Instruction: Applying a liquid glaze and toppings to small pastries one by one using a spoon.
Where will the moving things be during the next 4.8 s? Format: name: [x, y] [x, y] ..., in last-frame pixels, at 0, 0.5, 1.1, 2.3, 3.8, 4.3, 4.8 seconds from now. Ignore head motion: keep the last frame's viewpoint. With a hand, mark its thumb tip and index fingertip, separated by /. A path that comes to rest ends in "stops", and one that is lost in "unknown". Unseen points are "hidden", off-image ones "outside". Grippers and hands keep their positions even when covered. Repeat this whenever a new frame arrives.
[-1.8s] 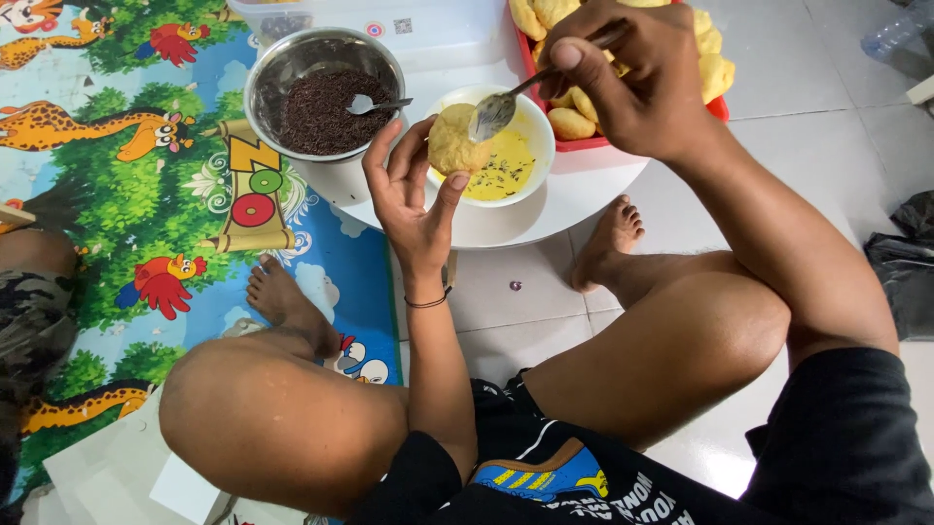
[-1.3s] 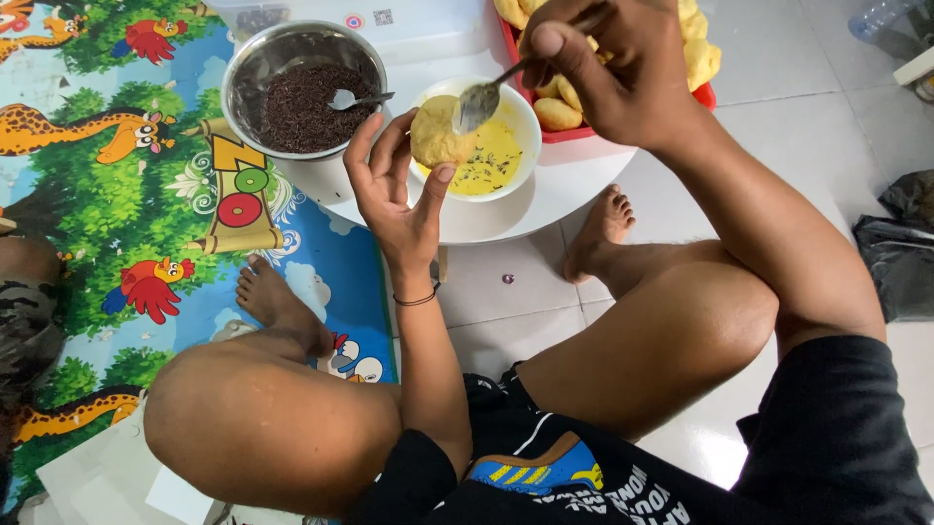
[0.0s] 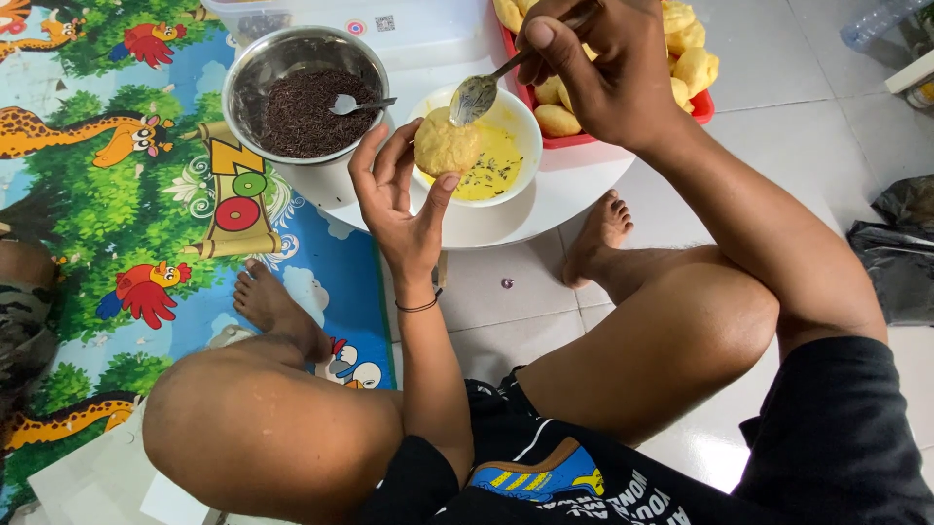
metal spoon: [506, 67] [515, 53] [506, 72] [500, 97] stops
right hand: [533, 31]/[533, 38] [537, 14]/[532, 35] [507, 40]/[512, 50] [495, 71]/[501, 74] [498, 85]/[505, 88] stops

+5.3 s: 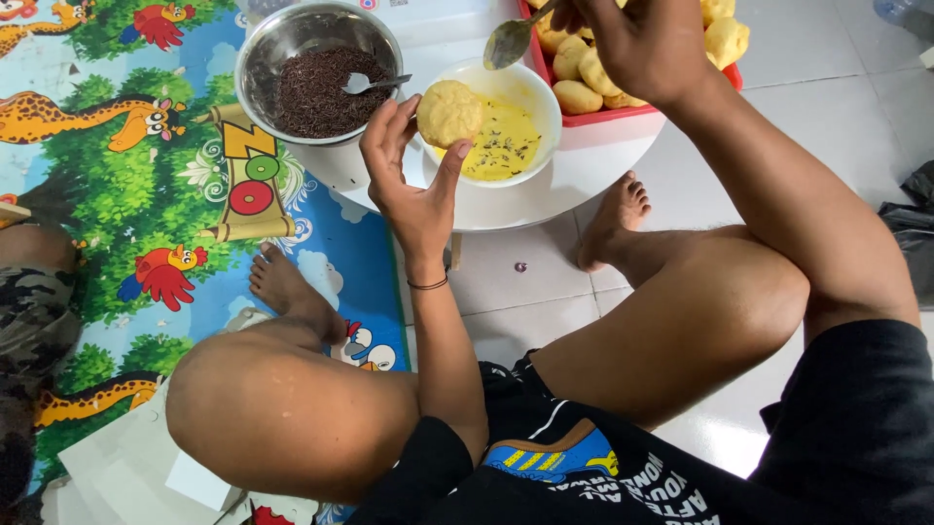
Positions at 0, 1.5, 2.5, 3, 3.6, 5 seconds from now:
metal spoon: [537, 16] [529, 46] [532, 55] [529, 51] [529, 56] [533, 76]
right hand: outside/[571, 4] [543, 14]/[542, 14] [539, 15]/[542, 42] [540, 14]/[541, 28] [530, 27]/[535, 33] [531, 52]/[543, 56]

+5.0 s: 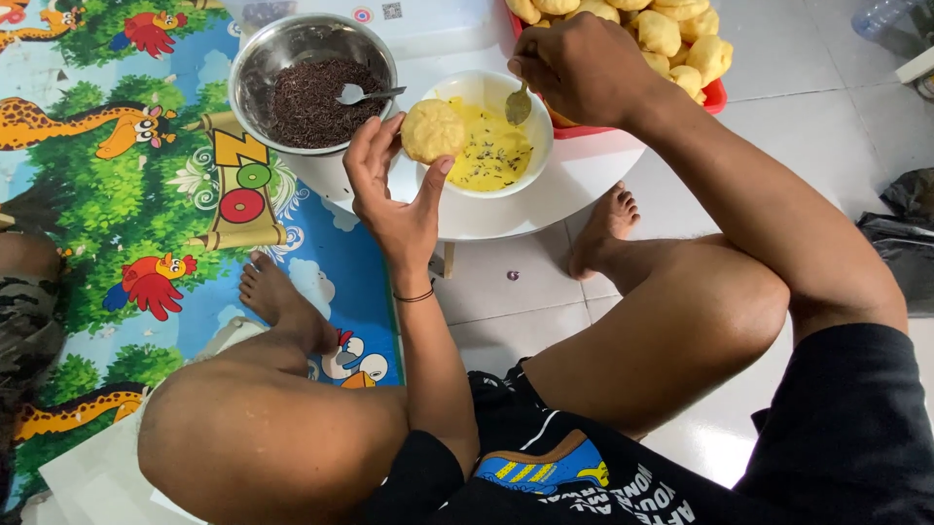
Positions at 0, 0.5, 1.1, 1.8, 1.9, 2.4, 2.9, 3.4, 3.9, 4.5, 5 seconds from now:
round yellow pastry: [433, 130] [436, 132] [449, 131] [467, 138] stops
metal spoon: [524, 85] [520, 78] [509, 61] [506, 59] [508, 53] [508, 70] [512, 69] [512, 72] [516, 69] [520, 57] [525, 53]
left hand: [455, 159]/[379, 121] [457, 158]/[382, 120] [472, 159]/[397, 116] [487, 166]/[416, 119] [488, 167]/[417, 120] [487, 166]/[417, 118] [485, 165]/[418, 117] [485, 166]/[417, 118] stops
right hand: [522, 61]/[534, 65] [535, 55]/[530, 58] [527, 28]/[520, 43] [521, 30]/[518, 43] [525, 25]/[523, 32] [522, 42]/[519, 50] [525, 48]/[522, 44] [523, 55]/[524, 46] [529, 50]/[530, 48] [539, 31]/[538, 29] [543, 23]/[544, 27]

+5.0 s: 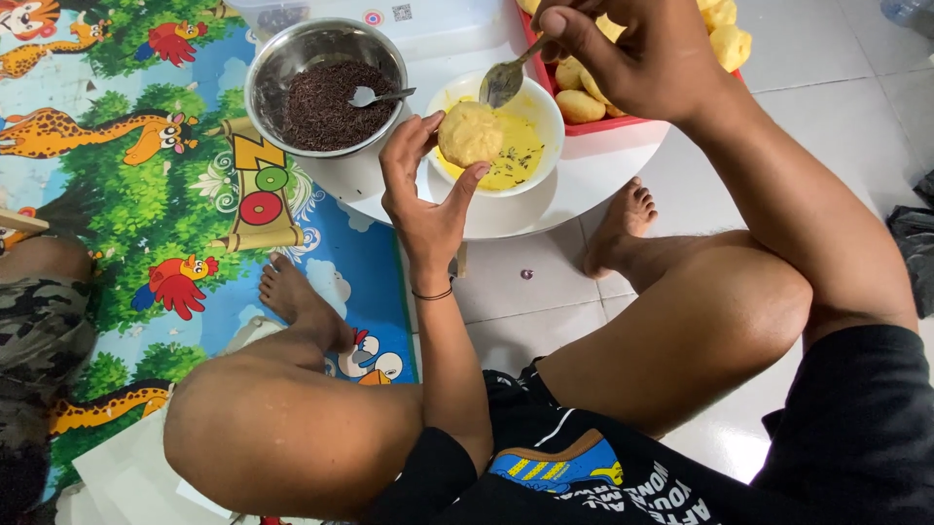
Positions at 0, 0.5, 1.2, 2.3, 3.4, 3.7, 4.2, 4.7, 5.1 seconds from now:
metal spoon: [531, 51] [532, 48] [521, 72] [532, 49] [515, 63] [517, 64] [516, 64] [527, 65] [525, 83]
right hand: [549, 20]/[550, 24] [544, 28]/[547, 21] [530, 71]/[522, 67] [563, 8]/[552, 6] [531, 31]/[529, 39] [531, 33]/[529, 30] [537, 22]/[530, 38] [561, 21]/[551, 23] [542, 50]/[539, 55]

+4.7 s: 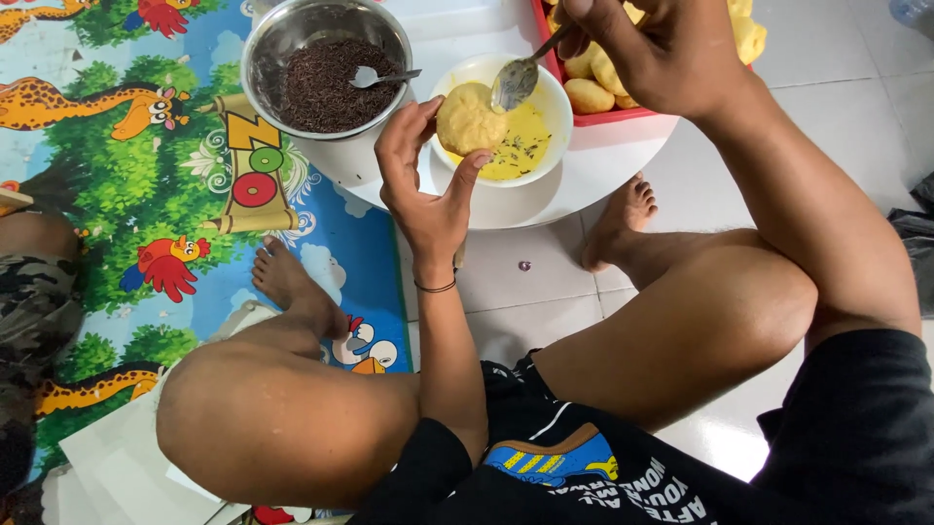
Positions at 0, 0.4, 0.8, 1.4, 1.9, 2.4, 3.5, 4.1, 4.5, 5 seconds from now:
round yellow pastry: [471, 120] [470, 122] [474, 121] [483, 123] [484, 125] stops
metal spoon: [544, 50] [542, 68] [542, 59] [541, 70] [537, 75] [535, 83] [524, 90] [520, 89] [526, 59] [524, 56]
left hand: [491, 152]/[415, 105] [488, 148]/[409, 103] [499, 148]/[411, 103] [511, 153]/[421, 106] [513, 153]/[424, 107] [511, 155]/[423, 107] [520, 155]/[435, 103] [521, 157]/[437, 101] [519, 154]/[430, 101] [518, 156]/[428, 102]
right hand: [583, 3]/[571, 6] [563, 33]/[558, 39] [568, 21]/[568, 24] [559, 34]/[556, 44] [551, 49]/[554, 42] [543, 64]/[550, 58] [531, 71]/[538, 70] [530, 73]/[539, 74] [543, 35]/[543, 35] [543, 32]/[542, 34]

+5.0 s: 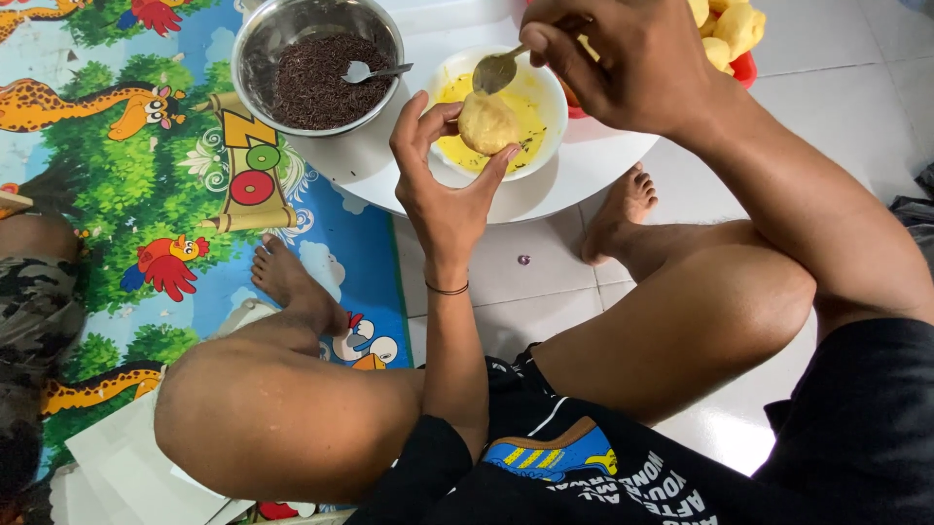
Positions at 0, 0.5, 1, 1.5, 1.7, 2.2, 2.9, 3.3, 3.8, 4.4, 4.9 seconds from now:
metal spoon: [520, 51] [506, 80] [505, 94] [511, 70] [504, 94] [506, 83] [513, 57] [502, 81] [491, 93] stops
left hand: [516, 152]/[424, 99] [513, 153]/[424, 99] [516, 154]/[427, 97] [514, 154]/[428, 97] [513, 152]/[424, 98] [513, 151]/[425, 98] [512, 152]/[424, 99] [510, 153]/[413, 97] [514, 154]/[404, 94] stops
right hand: [539, 26]/[537, 28] [513, 63]/[520, 61] [513, 78]/[522, 79] [518, 52]/[528, 50] [513, 82]/[522, 82] [516, 66]/[525, 71] [529, 33]/[532, 39] [517, 70]/[519, 67] [505, 84]/[509, 83] [504, 85]/[509, 83] [508, 75]/[512, 77]

